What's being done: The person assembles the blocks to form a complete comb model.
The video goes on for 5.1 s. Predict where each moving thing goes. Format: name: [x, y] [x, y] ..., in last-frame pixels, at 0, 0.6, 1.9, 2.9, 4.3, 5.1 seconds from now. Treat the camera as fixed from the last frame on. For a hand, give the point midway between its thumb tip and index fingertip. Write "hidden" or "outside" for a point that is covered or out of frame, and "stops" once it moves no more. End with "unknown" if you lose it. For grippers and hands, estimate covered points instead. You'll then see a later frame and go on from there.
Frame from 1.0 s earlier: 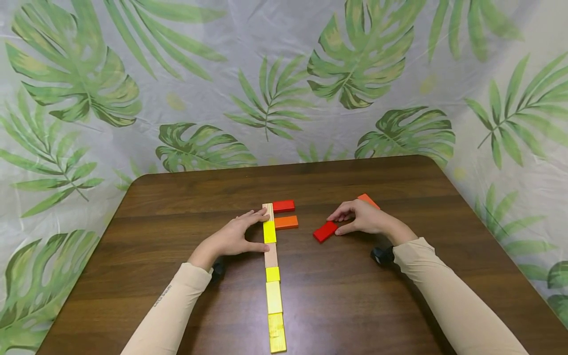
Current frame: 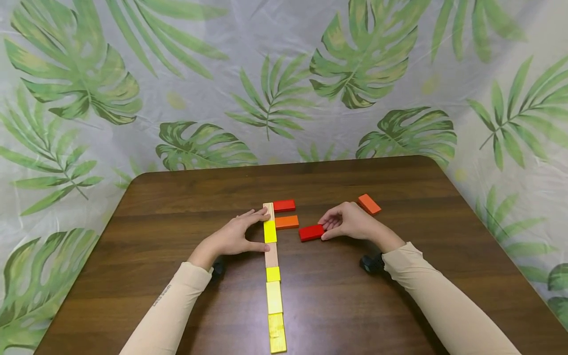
red wooden block: [311, 233] [299, 235] [289, 241] stops
right hand: [324, 232] [312, 236] [302, 241] [302, 240] [343, 207] [368, 200]

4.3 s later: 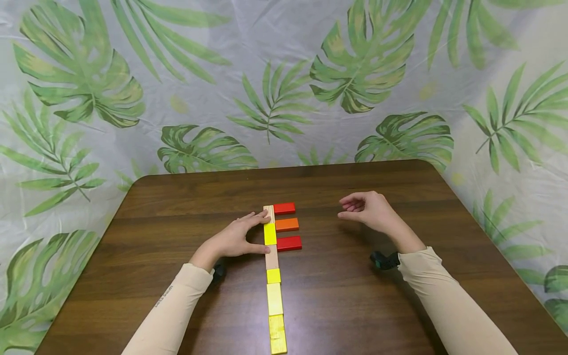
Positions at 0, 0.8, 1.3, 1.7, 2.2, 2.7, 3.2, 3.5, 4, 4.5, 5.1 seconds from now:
orange wooden block: [368, 206] [368, 206] [367, 207] [368, 207] [368, 207] [368, 207] [367, 207] [362, 207] [346, 217] [327, 235] [303, 255]
right hand: [343, 210] [367, 203] [371, 208] [372, 211] [374, 212] [374, 212] [375, 212] [370, 212] [357, 220] [339, 236] [314, 255]

